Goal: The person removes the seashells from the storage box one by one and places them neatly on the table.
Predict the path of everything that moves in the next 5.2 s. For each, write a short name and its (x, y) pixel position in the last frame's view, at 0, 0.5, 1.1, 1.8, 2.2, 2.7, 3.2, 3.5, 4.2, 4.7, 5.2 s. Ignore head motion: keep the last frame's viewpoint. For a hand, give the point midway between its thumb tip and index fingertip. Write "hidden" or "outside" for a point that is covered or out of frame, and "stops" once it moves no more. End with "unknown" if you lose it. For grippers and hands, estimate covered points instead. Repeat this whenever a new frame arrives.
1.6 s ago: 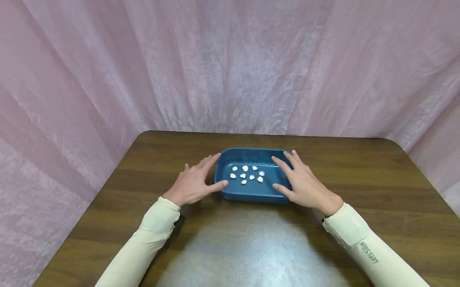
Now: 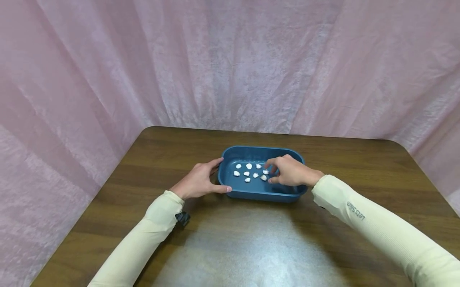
small white seashell: (265, 171) hidden hidden (265, 171) (264, 171) (263, 171) (261, 170) (261, 176) (260, 189) (258, 195) (252, 206)
right hand: (264, 175) (262, 177) (262, 174) (263, 170) (262, 171) (263, 167) (260, 171) (260, 178) (258, 190) (255, 197) (250, 207)

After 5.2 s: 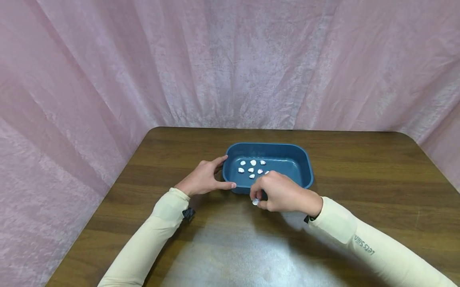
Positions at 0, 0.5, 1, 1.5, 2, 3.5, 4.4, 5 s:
small white seashell: (255, 202) (249, 212) (246, 213) (241, 216) stops
right hand: (254, 203) (248, 212) (244, 213) (240, 216) (237, 217) (248, 185) (251, 164) (249, 162)

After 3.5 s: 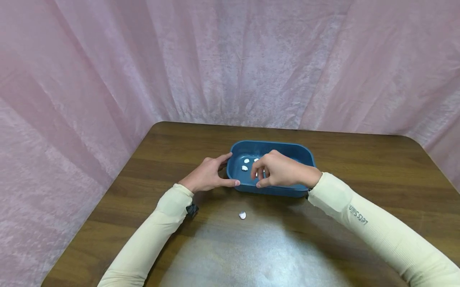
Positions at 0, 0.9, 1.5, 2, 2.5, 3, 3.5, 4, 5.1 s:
right hand: (252, 184) (256, 163) (253, 160) (253, 160) (254, 160) (256, 163) stops

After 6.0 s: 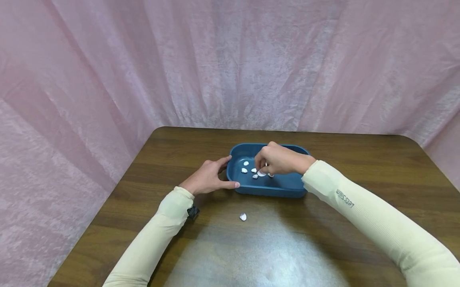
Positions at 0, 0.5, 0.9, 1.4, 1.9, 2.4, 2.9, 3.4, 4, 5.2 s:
larger white seashell: (262, 174) (264, 182) (257, 197) (254, 213) (253, 217) stops
right hand: (257, 173) (259, 181) (254, 196) (251, 210) (249, 214) (249, 215) (250, 213) (252, 202) (263, 180) (265, 161)

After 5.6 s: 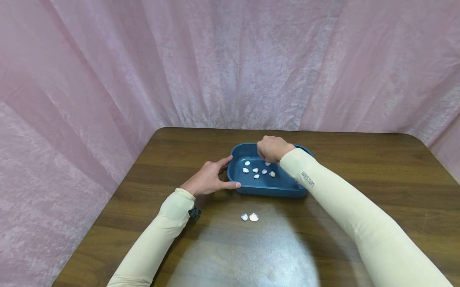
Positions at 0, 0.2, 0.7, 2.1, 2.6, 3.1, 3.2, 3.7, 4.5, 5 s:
small white seashell: (267, 163) (267, 163) hidden (266, 169) (268, 181) (273, 195) (273, 199) (268, 213) (265, 218) (264, 218)
right hand: (264, 160) (264, 162) (265, 164) (261, 169) (263, 179) (269, 193) (269, 196) (267, 210) (265, 215) (264, 216)

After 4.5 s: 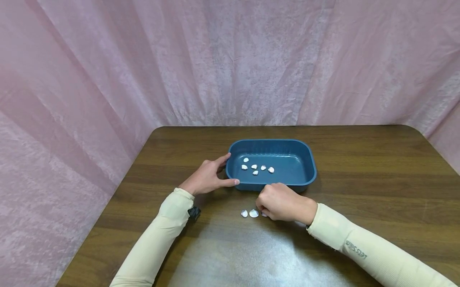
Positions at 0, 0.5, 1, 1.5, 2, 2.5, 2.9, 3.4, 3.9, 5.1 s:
right hand: (264, 212) (263, 212) (265, 207) (266, 194) (258, 176) (253, 160) (248, 157) (245, 158) stops

